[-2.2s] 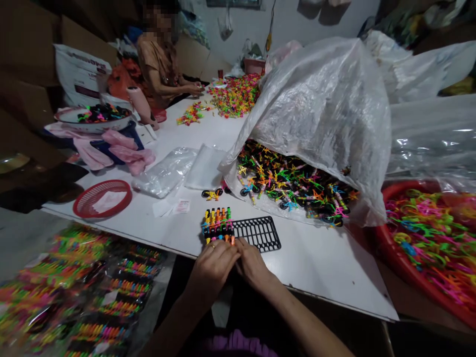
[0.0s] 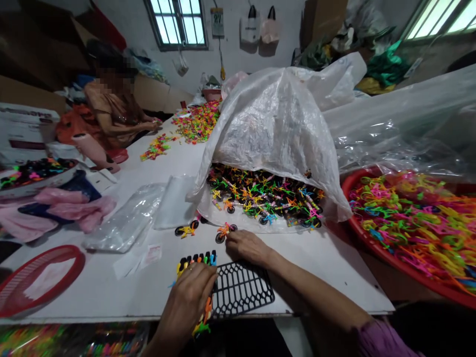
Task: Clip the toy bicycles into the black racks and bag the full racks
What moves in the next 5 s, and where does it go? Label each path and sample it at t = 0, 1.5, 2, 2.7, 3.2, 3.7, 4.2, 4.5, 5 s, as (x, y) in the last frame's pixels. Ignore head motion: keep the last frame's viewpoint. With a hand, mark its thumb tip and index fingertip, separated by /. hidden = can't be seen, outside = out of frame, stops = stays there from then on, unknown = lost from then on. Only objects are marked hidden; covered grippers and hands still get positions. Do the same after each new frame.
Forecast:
black slotted rack: (229, 291) (215, 273) (219, 279) (219, 279) (223, 274) (224, 287) (219, 283) stops
orange and pink toy bicycle: (226, 232) (212, 276) (212, 289) (212, 289) hidden hidden hidden hidden hidden
orange toy bicycle: hidden (226, 212) (231, 208) (232, 259) (222, 255) (217, 256) (214, 254) stops
yellow toy bicycle with green handlebars: hidden hidden hidden hidden hidden hidden (214, 197) (215, 196) (223, 224)
left hand: (214, 277)/(220, 274) (211, 303)/(218, 294) (209, 308)/(215, 300) (205, 278)/(207, 267) (222, 262)/(221, 249) (220, 265)/(224, 261) (218, 264)/(222, 267) (217, 266)/(221, 266) (212, 270)/(219, 269)
right hand: (232, 244)/(229, 245) (220, 295)/(215, 292) (238, 205)/(235, 205) (229, 264)/(231, 259) (226, 263)/(218, 256) (226, 269)/(218, 262) (224, 269)/(219, 268) (223, 205)/(221, 200) (234, 221)/(235, 221)

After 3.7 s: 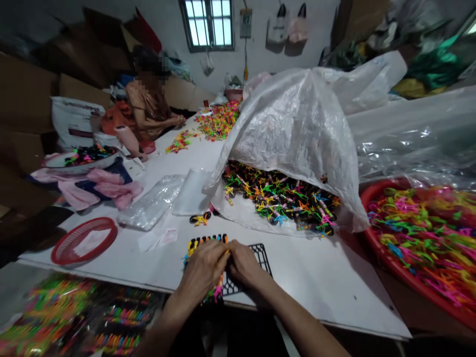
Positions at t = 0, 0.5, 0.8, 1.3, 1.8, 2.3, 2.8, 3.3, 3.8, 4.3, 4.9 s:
yellow toy bicycle with green handlebars: hidden (227, 189) (228, 188) (234, 215) (244, 228) (235, 247) (239, 253) (248, 258) (273, 282) (265, 275) (249, 270)
left hand: (227, 251)/(231, 248) (226, 250)/(229, 253) (224, 251)/(228, 252) (220, 253)/(226, 254) (224, 244)/(225, 246) (232, 254)/(229, 246) (235, 256)/(228, 245) (242, 261)/(237, 252) (269, 292)/(266, 293) (261, 282)/(259, 286) (251, 274)/(244, 276)
right hand: (232, 257)/(225, 250) (230, 257)/(226, 255) (235, 198)/(233, 194) (244, 215)/(244, 215) (236, 244)/(240, 244) (236, 257)/(237, 252) (240, 265)/(242, 260) (249, 264)/(248, 259) (262, 273)/(257, 253) (258, 266)/(266, 257) (253, 285)/(256, 277)

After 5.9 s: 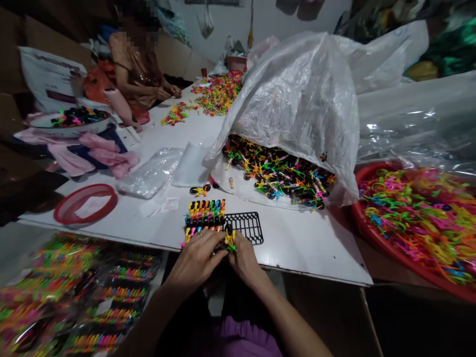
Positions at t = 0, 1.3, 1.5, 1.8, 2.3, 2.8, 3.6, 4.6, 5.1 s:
yellow and green toy bicycle: hidden (256, 182) (243, 209) (233, 213) (231, 205) stops
light blue toy bicycle: (275, 195) (275, 195) (275, 195) (275, 195) (275, 195) (275, 195) (273, 208) (233, 233) (228, 232)
green and yellow toy bicycle: hidden hidden hidden hidden hidden hidden (262, 194) (262, 194) (261, 182)
left hand: (226, 248)/(228, 237) (221, 241)/(223, 240) (222, 215)/(226, 210) (230, 221)/(233, 214) (228, 220)/(230, 220) (229, 220)/(232, 219) (232, 214)/(232, 213) (232, 245)/(236, 236) (227, 241)/(234, 237)
right hand: (231, 250)/(223, 242) (253, 195)/(252, 195) (232, 222)/(230, 220) (235, 225)/(229, 222) (242, 213)/(240, 207) (271, 213)/(268, 214) (277, 223)/(279, 220) (234, 244)/(230, 239) (253, 190)/(253, 187)

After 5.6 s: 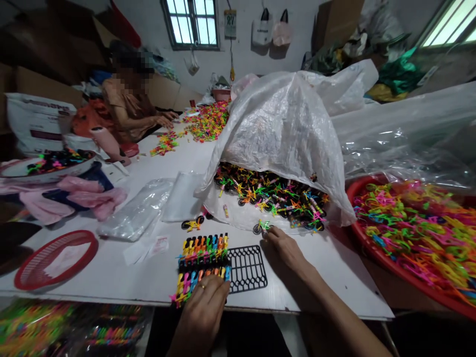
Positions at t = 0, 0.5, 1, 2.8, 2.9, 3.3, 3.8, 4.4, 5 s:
green and yellow toy bicycle: (263, 227) (260, 236) (237, 252) (225, 244) stops
bright green toy bicycle: hidden hidden hidden (262, 244) (264, 246) (276, 255) (279, 265) (266, 246) (233, 292)
left hand: (222, 293)/(232, 284) (223, 300)/(234, 291) (234, 258)/(236, 249) (223, 251)/(229, 258) (225, 255)/(229, 262) (233, 256)/(233, 257) (230, 251)/(229, 249) (223, 266)/(226, 260) (230, 305)/(232, 289)
right hand: (266, 240)/(265, 243) (253, 248)/(253, 245) (241, 261)/(234, 256) (272, 231)/(267, 236) unknown

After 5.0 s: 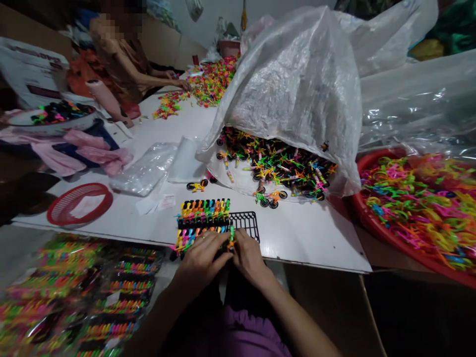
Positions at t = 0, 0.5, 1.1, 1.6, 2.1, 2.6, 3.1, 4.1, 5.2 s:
bright green toy bicycle: (231, 238) (221, 228) (221, 228) (221, 228) (221, 228) hidden hidden hidden hidden
yellow and orange toy bicycle: (197, 185) (197, 185) (197, 185) (195, 184) (185, 169) (228, 171) (246, 185) (261, 236) (266, 197)
small pink and yellow cylindrical toy part: (230, 177) (230, 177) (229, 186) (168, 176) (169, 181) (210, 175) (221, 193) (253, 236) hidden
left hand: (228, 245)/(231, 235) (221, 238)/(228, 234) (224, 209)/(230, 211) (171, 158)/(174, 160) (169, 161)/(177, 168) (222, 167)/(220, 163) (245, 193)/(242, 186) (258, 239)/(254, 237) (229, 204)/(228, 187)
right hand: (233, 243)/(228, 241) (238, 181)/(239, 179) (230, 189)/(233, 189) (189, 172)/(188, 169) (190, 165)/(184, 167) (229, 165)/(226, 165) (249, 189)/(241, 186) (266, 235)/(262, 237) (245, 204)/(244, 204)

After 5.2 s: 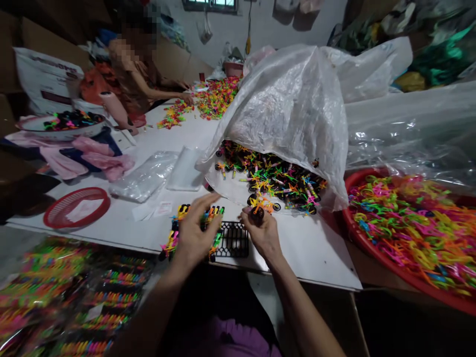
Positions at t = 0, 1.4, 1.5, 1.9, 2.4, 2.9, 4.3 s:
yellow and orange toy bicycle: (257, 211) (219, 201) (219, 201) (219, 201) (219, 201) (219, 201) hidden
orange and yellow toy bicycle: hidden (237, 179) (236, 190) (233, 187) (242, 198) (222, 236) (215, 237)
toy bicycle with black wheels: hidden hidden hidden hidden (255, 188) (255, 188) (244, 202)
left hand: (223, 217)/(223, 201) (219, 225)/(225, 226) (219, 226)/(224, 226) (218, 223)/(222, 224) (216, 213)/(217, 214) (212, 216)/(216, 213) (218, 212)/(221, 213)
right hand: (239, 217)/(238, 217) (232, 194)/(231, 196) (233, 206)/(231, 207) (234, 195)/(237, 200) (237, 209)/(237, 209) (222, 243)/(218, 242) (226, 209)/(230, 213)

